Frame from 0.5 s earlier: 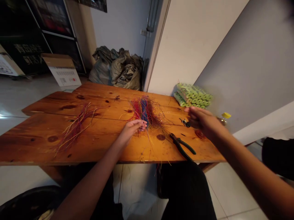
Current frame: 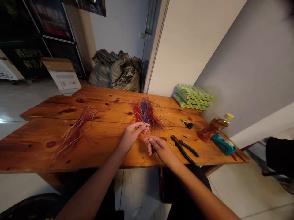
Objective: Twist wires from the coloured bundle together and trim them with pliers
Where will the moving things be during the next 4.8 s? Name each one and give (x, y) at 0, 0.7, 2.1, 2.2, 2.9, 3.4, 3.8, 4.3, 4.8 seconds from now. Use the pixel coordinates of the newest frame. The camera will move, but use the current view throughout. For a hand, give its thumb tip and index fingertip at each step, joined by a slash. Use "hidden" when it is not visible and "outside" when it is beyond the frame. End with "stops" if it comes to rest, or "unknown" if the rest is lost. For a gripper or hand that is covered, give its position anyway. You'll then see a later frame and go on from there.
small bunch of red and yellow wires: (149, 133) (155, 150) (160, 155) (160, 155) (150, 147) (147, 143) (145, 140) (144, 135) (147, 136)
left hand: (148, 125)/(149, 126) (154, 142)/(154, 144) (163, 159)/(162, 160) (162, 159)/(162, 160) (154, 145)/(153, 146) (149, 141)/(149, 141) (147, 138)/(148, 140) (144, 135)/(145, 136) (148, 135)/(148, 135)
right hand: (149, 138)/(145, 141) (154, 148)/(154, 148) (165, 131)/(164, 137) (165, 129)/(165, 134) (179, 133)/(178, 134) (171, 141)/(171, 141) (168, 147)/(169, 149) (154, 135)/(152, 136) (150, 137)/(148, 135)

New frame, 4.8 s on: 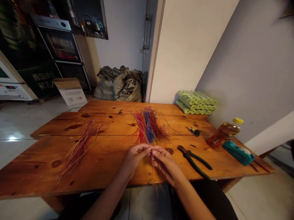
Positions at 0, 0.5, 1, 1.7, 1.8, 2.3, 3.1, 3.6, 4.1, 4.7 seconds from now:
left hand: (152, 149)/(153, 149) (150, 148)/(141, 148) (150, 149)/(142, 149) (153, 153)/(152, 152) (152, 152)/(150, 154) (151, 147)/(150, 145) (148, 149)/(152, 154) (150, 152)/(147, 151) (149, 150)/(150, 151) (149, 150)/(150, 155)
right hand: (154, 151)/(152, 149) (150, 153)/(152, 152) (152, 153)/(151, 154) (154, 153)/(154, 155) (152, 154)/(153, 156) (153, 153)/(153, 154) (154, 152)/(156, 153) (155, 158)/(150, 159) (156, 155)/(157, 155) (157, 153)/(156, 154)

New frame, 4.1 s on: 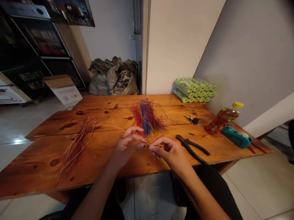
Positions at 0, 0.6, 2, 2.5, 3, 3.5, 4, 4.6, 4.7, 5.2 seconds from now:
small bunch of red and yellow wires: (147, 144) (147, 142) (148, 142) (147, 140) (149, 141) (148, 141) (147, 142) (147, 139) (147, 139) (151, 135)
left hand: (143, 143)/(145, 143) (145, 143)/(145, 148) (150, 143)/(149, 143) (148, 140)/(147, 142) (149, 141)/(149, 142) (148, 141)/(148, 144) (148, 141)/(148, 142) (146, 140)/(147, 141) (147, 140)/(147, 142) (148, 139)/(149, 134)
right hand: (150, 147)/(152, 147) (152, 144)/(151, 145) (152, 143)/(152, 144) (153, 145)/(148, 143) (152, 143)/(151, 145) (152, 143)/(149, 146) (149, 145)/(149, 147) (150, 142)/(149, 141) (152, 143)/(148, 142) (153, 138)/(152, 137)

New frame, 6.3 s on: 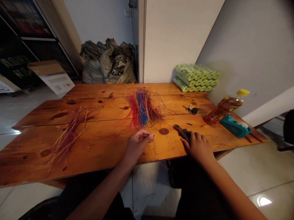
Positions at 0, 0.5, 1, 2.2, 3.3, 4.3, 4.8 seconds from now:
pliers with dark green handles: (187, 136) (194, 147) (163, 154) (160, 157) (159, 141) (175, 141) (174, 141)
small bunch of red and yellow wires: (151, 133) (147, 135) (152, 136) (148, 138) (131, 128) (61, 139) hidden
left hand: (154, 135)/(152, 136) (150, 136)/(148, 138) (152, 141)/(151, 144) (150, 142)/(148, 145) (132, 128)/(131, 130) (56, 142)/(49, 146) (73, 134)/(70, 138)
right hand: (183, 138)/(191, 133) (197, 142)/(186, 145) (164, 153)/(159, 157) (158, 152)/(157, 162) (155, 143)/(156, 146) (173, 146)/(177, 137) (173, 145)/(177, 138)

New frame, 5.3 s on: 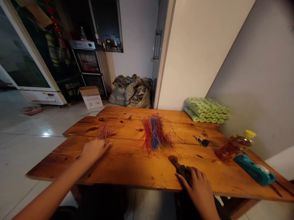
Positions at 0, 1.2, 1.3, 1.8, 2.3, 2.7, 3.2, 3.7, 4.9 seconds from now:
few thin red and yellow wires: (104, 136) (156, 185) (156, 185) (156, 169) (161, 175) (160, 177) (184, 179) (176, 176) (174, 194)
left hand: (112, 143)/(106, 148) (163, 167)/(166, 176) (162, 166)/(165, 174) (154, 156)/(156, 163) (159, 176)/(161, 186) (157, 175)/(159, 186) (117, 139)/(117, 136) (128, 144)/(129, 145) (172, 193)/(172, 197)

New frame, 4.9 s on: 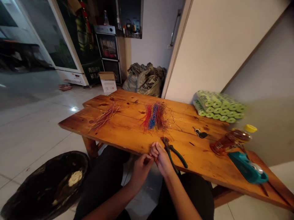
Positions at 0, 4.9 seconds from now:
left hand: (153, 158)/(153, 162) (102, 163)/(102, 167)
right hand: (157, 142)/(153, 146) (159, 138)/(159, 142)

